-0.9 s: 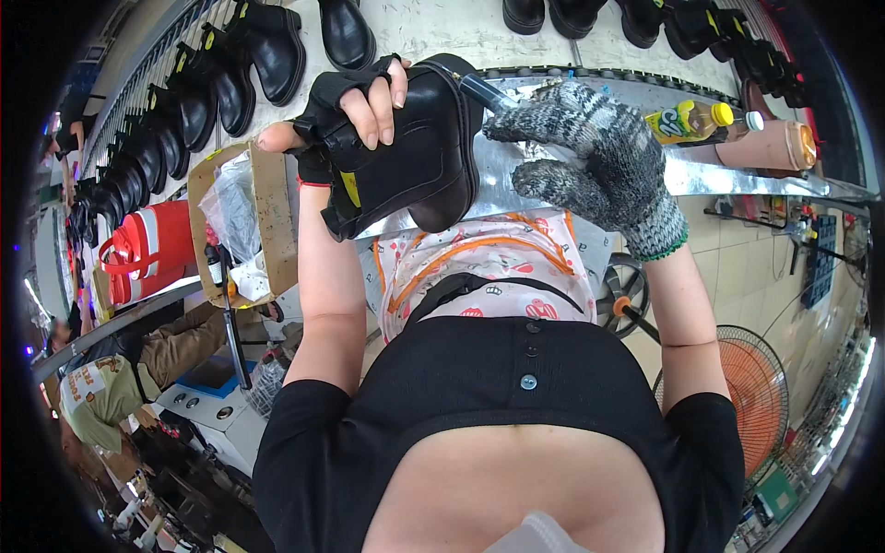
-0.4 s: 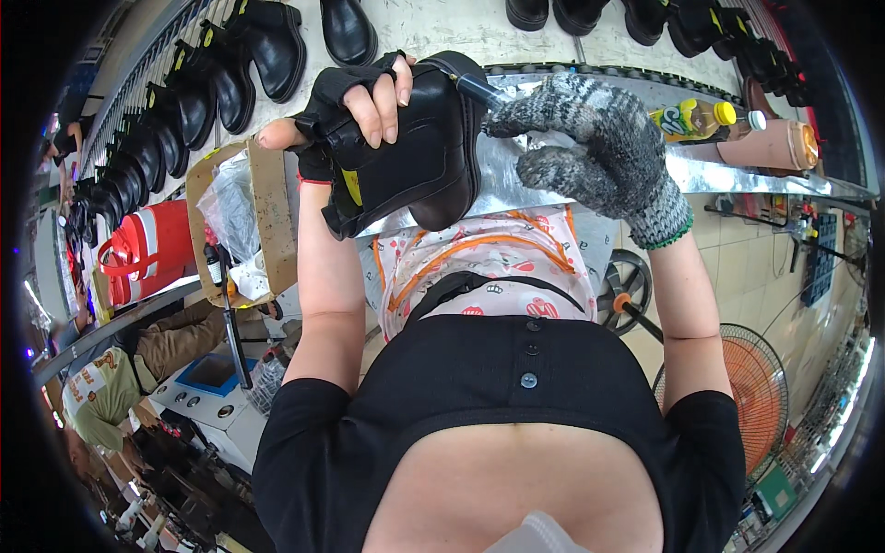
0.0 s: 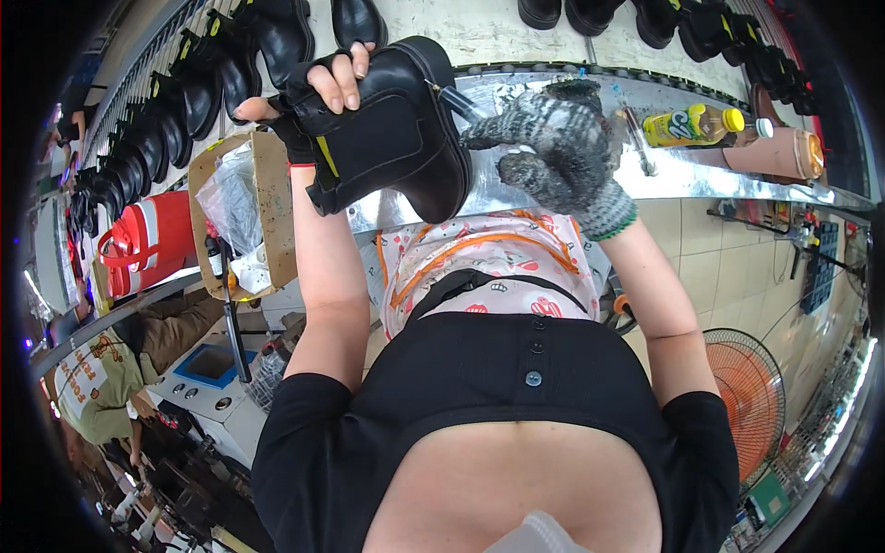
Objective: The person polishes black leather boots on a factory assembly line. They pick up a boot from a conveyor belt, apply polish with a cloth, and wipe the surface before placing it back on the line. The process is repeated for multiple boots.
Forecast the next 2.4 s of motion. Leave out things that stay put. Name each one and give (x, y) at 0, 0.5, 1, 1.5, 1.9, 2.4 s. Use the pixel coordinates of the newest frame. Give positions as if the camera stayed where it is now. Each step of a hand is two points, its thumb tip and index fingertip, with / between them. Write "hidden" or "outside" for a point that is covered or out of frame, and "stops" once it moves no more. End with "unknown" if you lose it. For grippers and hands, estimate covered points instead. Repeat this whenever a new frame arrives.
black leather ankle boot with yellow tab: (390, 134) (370, 127) (367, 124) (389, 121) (396, 122) (415, 152)
small dark pen-like applicator tool: (463, 106) (452, 144) (472, 158) (488, 159) (515, 137) (513, 124)
left hand: (230, 119)/(329, 114) (225, 110)/(295, 98) (224, 110)/(286, 89) (299, 77)/(301, 71) (314, 92)/(286, 88) (371, 166)/(325, 163)
right hand: (490, 168)/(478, 139) (481, 176)/(467, 164) (508, 165)/(486, 172) (508, 182)/(510, 159) (548, 158)/(542, 140) (539, 143)/(528, 141)

